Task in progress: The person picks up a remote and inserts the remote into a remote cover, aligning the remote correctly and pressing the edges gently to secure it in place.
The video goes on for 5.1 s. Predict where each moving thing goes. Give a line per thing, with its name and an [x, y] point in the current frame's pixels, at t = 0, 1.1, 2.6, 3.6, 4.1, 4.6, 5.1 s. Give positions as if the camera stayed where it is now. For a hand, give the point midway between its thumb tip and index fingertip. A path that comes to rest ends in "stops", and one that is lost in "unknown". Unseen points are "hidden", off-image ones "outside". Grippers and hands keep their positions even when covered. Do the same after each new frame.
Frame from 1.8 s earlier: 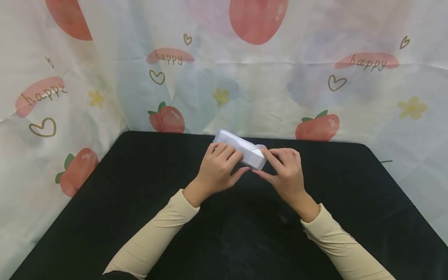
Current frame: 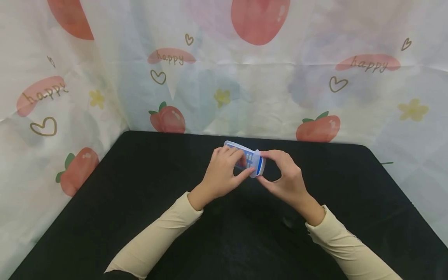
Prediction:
blue and white remote control: [244, 159] [245, 163] [245, 169] [243, 170] [243, 173] [243, 173] [244, 178]
translucent silicone remote cover: [244, 159] [247, 164] [249, 171] [248, 172] [247, 173] [246, 173] [246, 178]
left hand: [257, 167] [250, 161] [251, 170] [249, 171] [249, 172] [249, 171] [250, 176]
right hand: [267, 164] [268, 168] [279, 179] [279, 182] [274, 182] [272, 185] [274, 187]

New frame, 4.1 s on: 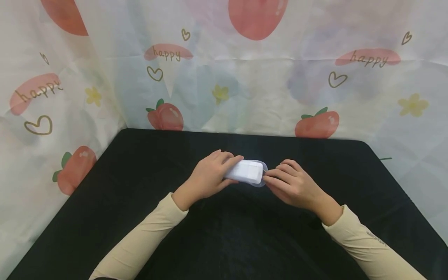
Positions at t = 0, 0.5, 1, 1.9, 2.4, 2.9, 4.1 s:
blue and white remote control: [241, 170] [242, 170] [242, 175] [243, 175] [245, 168] [245, 168] [252, 169]
right hand: [272, 180] [271, 183] [272, 185] [276, 177] [277, 175] [272, 169] [273, 171]

